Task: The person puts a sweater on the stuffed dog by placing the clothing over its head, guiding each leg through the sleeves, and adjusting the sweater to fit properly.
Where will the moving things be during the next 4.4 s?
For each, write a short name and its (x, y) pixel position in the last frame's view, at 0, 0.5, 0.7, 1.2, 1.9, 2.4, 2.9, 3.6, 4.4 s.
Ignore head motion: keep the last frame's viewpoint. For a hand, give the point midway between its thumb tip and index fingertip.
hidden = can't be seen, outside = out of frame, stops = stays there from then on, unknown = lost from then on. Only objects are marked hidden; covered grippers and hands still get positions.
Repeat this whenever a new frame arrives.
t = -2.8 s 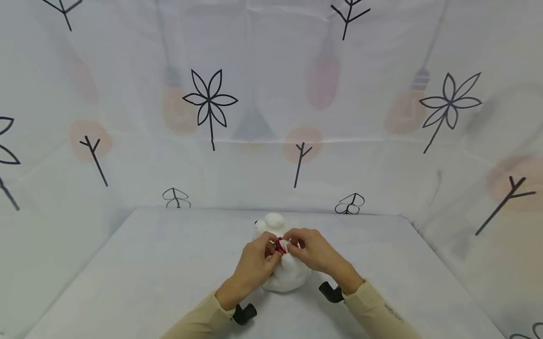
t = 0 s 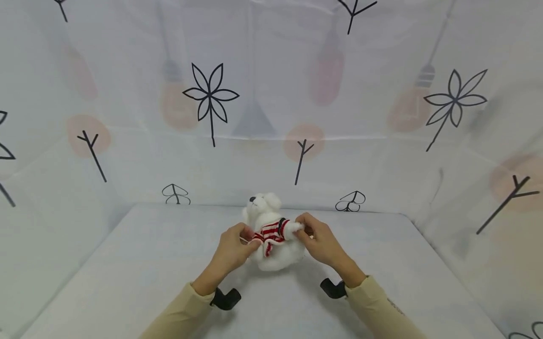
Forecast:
red and white striped sweater: (271, 234) (275, 244) (276, 248) (272, 256) (279, 249) (278, 254) (279, 251) (276, 247) (275, 246)
left hand: (264, 240) (268, 236) (271, 241) (271, 245) (274, 236) (272, 242) (273, 239) (279, 242) (286, 241)
right hand: (302, 231) (300, 240) (297, 237) (291, 250) (299, 235) (298, 240) (301, 235) (290, 239) (288, 241)

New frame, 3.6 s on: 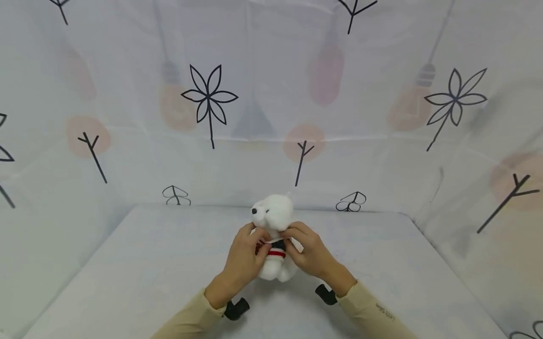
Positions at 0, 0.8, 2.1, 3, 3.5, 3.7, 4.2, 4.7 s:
white stuffed dog: (275, 238) (278, 242) (277, 250) (278, 250) (279, 253) (279, 253) (279, 260) (279, 261)
red and white striped sweater: (274, 249) (273, 248) (276, 249) (277, 249) (280, 255) (280, 255) (280, 260) (281, 263)
left hand: (278, 244) (285, 243) (275, 246) (277, 250) (284, 254) (284, 254) (281, 253) (282, 259)
right hand: (289, 240) (286, 242) (294, 244) (294, 249) (292, 255) (293, 253) (291, 254) (296, 259)

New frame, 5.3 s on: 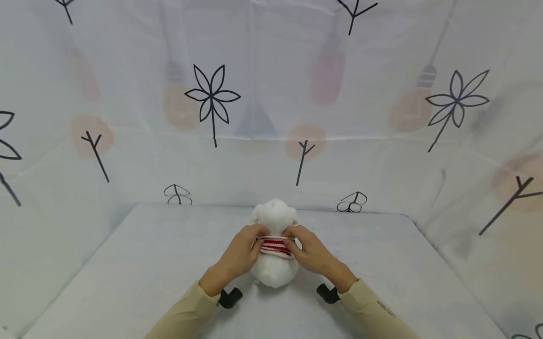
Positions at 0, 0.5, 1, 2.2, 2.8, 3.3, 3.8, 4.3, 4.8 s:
red and white striped sweater: (275, 247) (276, 244) (274, 239) (273, 242) (273, 240) (280, 242) stops
left hand: (274, 239) (277, 252) (273, 251) (269, 254) (274, 250) (271, 247) (282, 258) (265, 231) (268, 227)
right hand: (291, 243) (292, 255) (294, 256) (298, 257) (287, 243) (293, 239) (297, 239) (292, 230) (293, 229)

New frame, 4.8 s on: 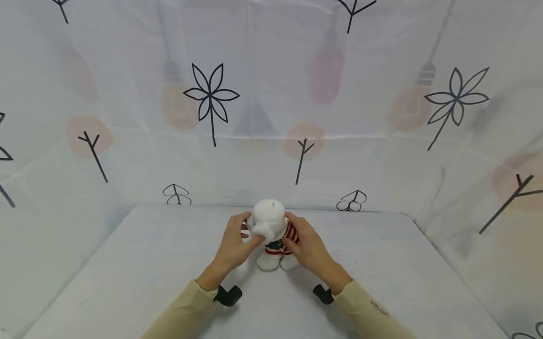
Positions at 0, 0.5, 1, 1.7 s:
right hand: (291, 227) (302, 223) (292, 226) (301, 227)

